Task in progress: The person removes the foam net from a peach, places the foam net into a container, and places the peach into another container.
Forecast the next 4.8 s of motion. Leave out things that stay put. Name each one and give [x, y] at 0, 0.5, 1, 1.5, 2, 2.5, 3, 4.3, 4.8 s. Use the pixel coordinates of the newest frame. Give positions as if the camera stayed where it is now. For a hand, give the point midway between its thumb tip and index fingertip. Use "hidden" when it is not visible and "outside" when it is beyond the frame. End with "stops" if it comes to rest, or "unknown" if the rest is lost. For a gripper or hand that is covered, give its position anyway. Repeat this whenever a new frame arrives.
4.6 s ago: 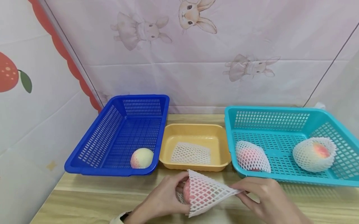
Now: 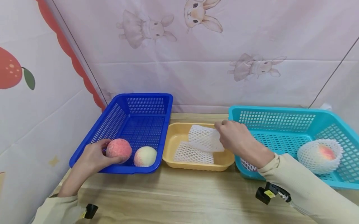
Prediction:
pink-red peach: [119, 151] [122, 154] [123, 155] stops
white foam net: [206, 138] [202, 146] [196, 145] [197, 145] [197, 146] [204, 143] stops
left hand: [116, 150] [120, 154] [119, 154] [120, 158] [120, 151] [124, 142] [140, 135] [210, 143] [231, 154]
right hand: [218, 133] [212, 144] [207, 155] [209, 156] [210, 154] [214, 145] [222, 139] [246, 141] [249, 144]

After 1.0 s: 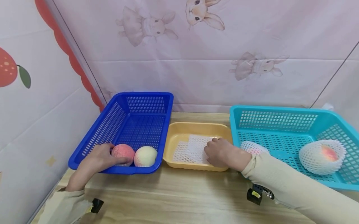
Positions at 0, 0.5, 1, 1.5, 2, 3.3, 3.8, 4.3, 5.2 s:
white foam net: [199, 146] [199, 146] [199, 146] [206, 144] stops
pink and cream peach: [256, 151] [256, 151] [256, 151] [256, 151] [256, 151] [256, 151] [256, 151] [261, 158] [260, 158]
left hand: [119, 154] [120, 157] [120, 151] [124, 141] [141, 134] [212, 143] [233, 155] [236, 159] [237, 159]
right hand: [208, 155] [210, 156] [211, 154] [216, 146] [223, 139] [248, 141] [251, 144] [250, 153] [248, 155]

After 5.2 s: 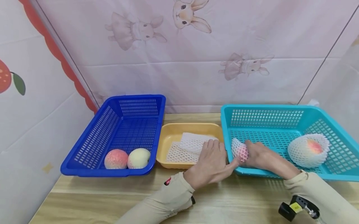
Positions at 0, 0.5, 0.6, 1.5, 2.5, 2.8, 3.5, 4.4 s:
pink and cream peach: [243, 153] [245, 152] [245, 150] [246, 143] [234, 154] [228, 164] [207, 193] [207, 198]
white foam net: [240, 151] [241, 150] [242, 148] [243, 144] [230, 157] [225, 166] [203, 196] [207, 202]
left hand: [227, 157] [228, 157] [228, 158] [216, 145] [203, 141] [199, 146] [187, 185] [190, 197]
right hand: [239, 152] [239, 152] [240, 150] [242, 141] [227, 153] [221, 161] [203, 190] [208, 193]

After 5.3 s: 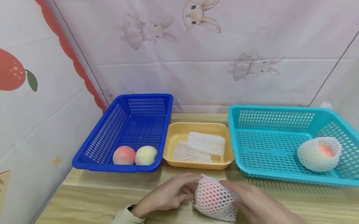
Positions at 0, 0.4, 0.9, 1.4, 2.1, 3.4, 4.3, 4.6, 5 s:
pink and cream peach: [211, 197] [212, 198] [211, 198] [208, 196] [202, 194] [164, 166] [129, 133] [129, 130] [129, 134]
white foam net: [215, 198] [215, 198] [215, 198] [217, 197] [222, 195] [210, 168] [184, 131] [183, 132] [181, 144]
left hand: [197, 189] [206, 195] [209, 199] [206, 197] [202, 192] [165, 163] [128, 130] [128, 126] [128, 129]
right hand: [220, 192] [217, 191] [221, 191] [226, 188] [233, 187] [225, 160] [193, 129] [192, 130] [185, 143]

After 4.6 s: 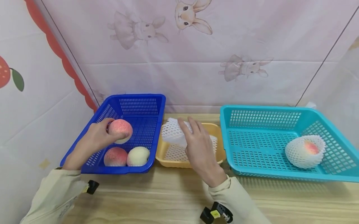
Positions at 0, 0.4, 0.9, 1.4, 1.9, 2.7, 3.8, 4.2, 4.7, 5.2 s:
pink and cream peach: [120, 131] [121, 135] [122, 136] [125, 137] [132, 141] stops
white foam net: [176, 132] [174, 144] [173, 147] [172, 147] [173, 148] [172, 148] [174, 145] stops
left hand: [119, 127] [119, 130] [121, 132] [126, 133] [128, 138] [129, 134] [171, 132] [181, 128] [200, 133] [213, 141]
right hand: [184, 130] [178, 143] [171, 151] [175, 152] [170, 153] [174, 159] [190, 145] [209, 135] [232, 131] [255, 131]

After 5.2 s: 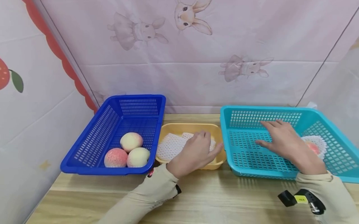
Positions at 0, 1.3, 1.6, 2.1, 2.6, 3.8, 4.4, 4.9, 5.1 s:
pale peach wrapped in foam net: [313, 147] [303, 152] [303, 153] [304, 154] [303, 155] [291, 131] [265, 133] [245, 151] [236, 164]
left hand: [213, 142] [224, 152] [223, 153] [224, 153] [224, 153] [224, 149] [208, 150] [197, 167] [194, 175]
right hand: [255, 132] [297, 141] [298, 144] [299, 146] [298, 148] [287, 126] [258, 130] [238, 149] [227, 163]

